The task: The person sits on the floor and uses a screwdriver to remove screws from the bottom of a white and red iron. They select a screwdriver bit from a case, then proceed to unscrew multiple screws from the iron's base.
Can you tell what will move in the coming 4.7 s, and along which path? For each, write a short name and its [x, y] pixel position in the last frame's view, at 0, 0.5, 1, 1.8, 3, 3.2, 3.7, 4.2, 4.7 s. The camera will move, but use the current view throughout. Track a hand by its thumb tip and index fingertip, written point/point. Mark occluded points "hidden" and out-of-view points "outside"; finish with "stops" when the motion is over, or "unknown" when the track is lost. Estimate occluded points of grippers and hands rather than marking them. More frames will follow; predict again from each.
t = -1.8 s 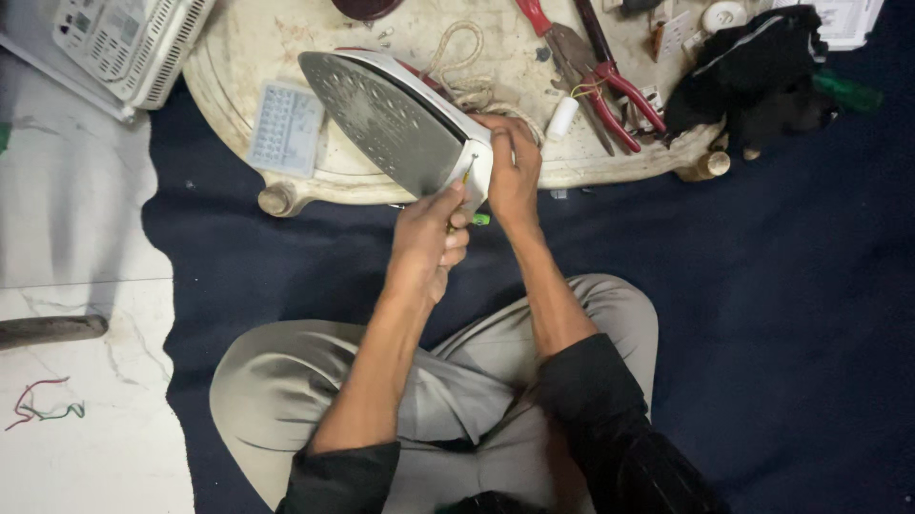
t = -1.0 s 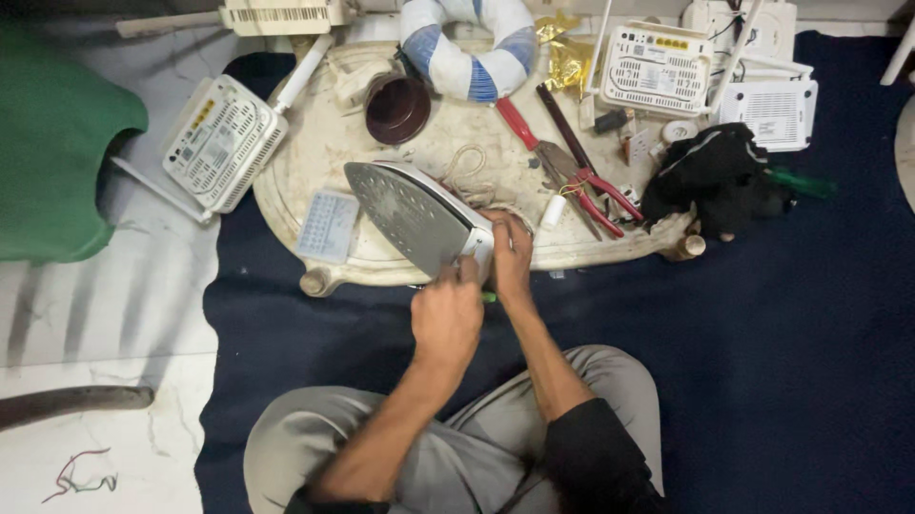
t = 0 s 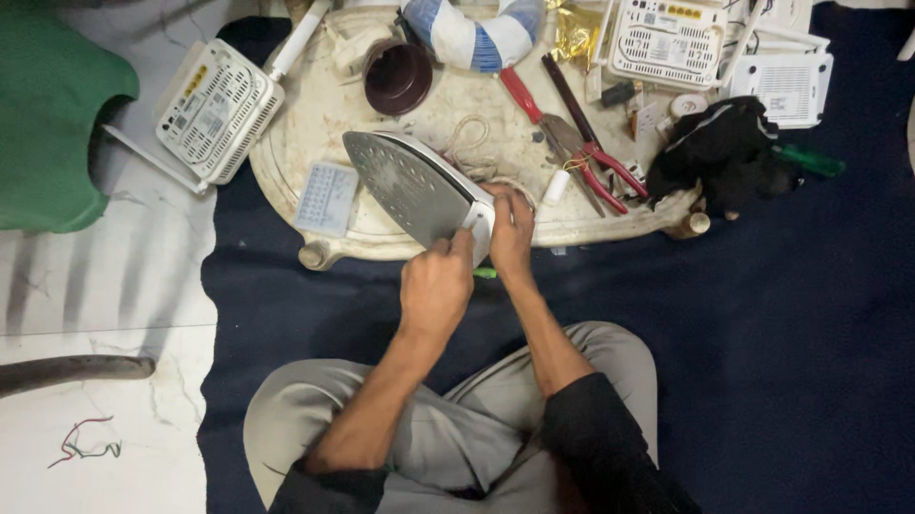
left hand: [463, 251]/[462, 241] [463, 244]/[464, 251] [459, 259]/[453, 235] [468, 243]/[459, 250] [454, 236]/[460, 247] [465, 243]/[446, 233] [458, 238]/[452, 239] [449, 234]/[453, 246] [444, 257]/[447, 229]
right hand: [502, 199]/[485, 194] [501, 199]/[485, 190] [499, 198]/[482, 192] [497, 197]/[479, 190] [493, 196]/[477, 188] [493, 197]/[476, 189] [493, 197]/[478, 188] [479, 189]/[477, 188] [490, 191]/[476, 188]

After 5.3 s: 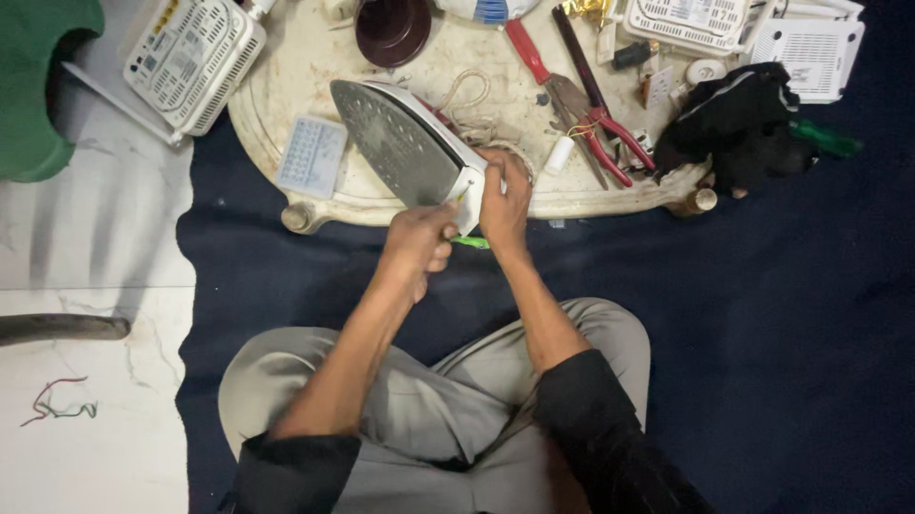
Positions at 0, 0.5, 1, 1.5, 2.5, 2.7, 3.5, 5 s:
left hand: [457, 210]/[455, 216] [442, 221]/[442, 193] [445, 199]/[451, 212] [438, 222]/[441, 193] [440, 220]/[442, 199] [440, 221]/[441, 194] [454, 211]/[439, 203] [440, 220]/[442, 197]

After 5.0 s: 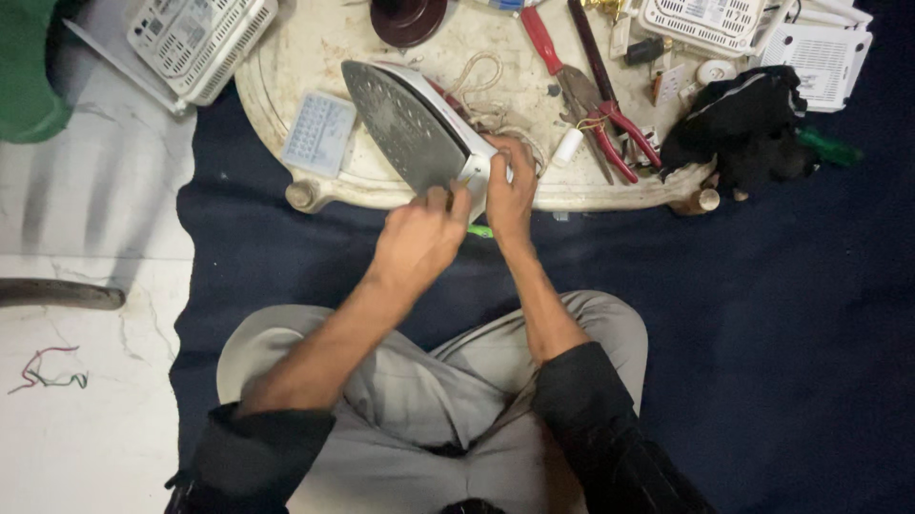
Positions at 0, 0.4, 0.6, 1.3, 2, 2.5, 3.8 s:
left hand: [447, 212]/[449, 189] [458, 197]/[452, 207] [460, 206]/[442, 191] [451, 200]/[450, 201] [454, 199]/[451, 202] [439, 212]/[438, 190] [456, 201]/[442, 199]

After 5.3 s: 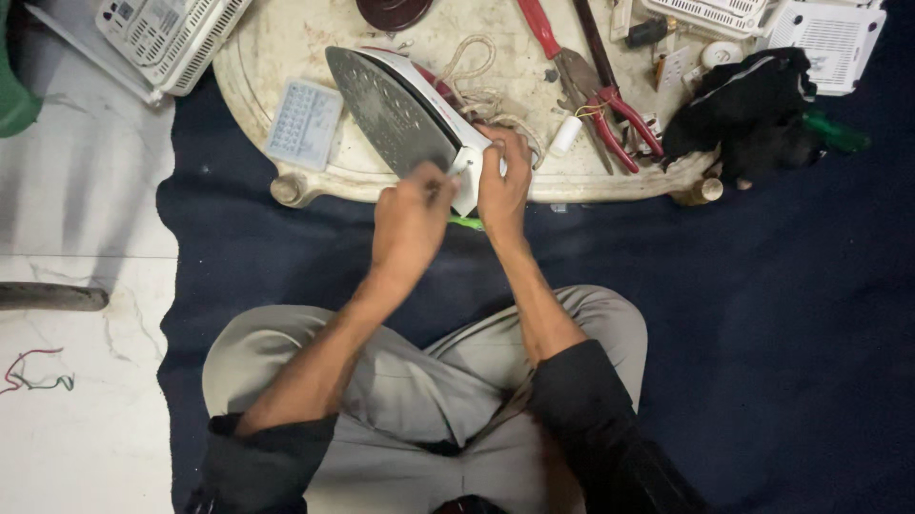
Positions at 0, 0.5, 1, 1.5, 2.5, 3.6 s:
left hand: [452, 183]/[442, 188] [454, 188]/[441, 187] [450, 196]/[447, 184] [457, 195]/[440, 185] [452, 197]/[446, 194] [441, 204]/[435, 189]

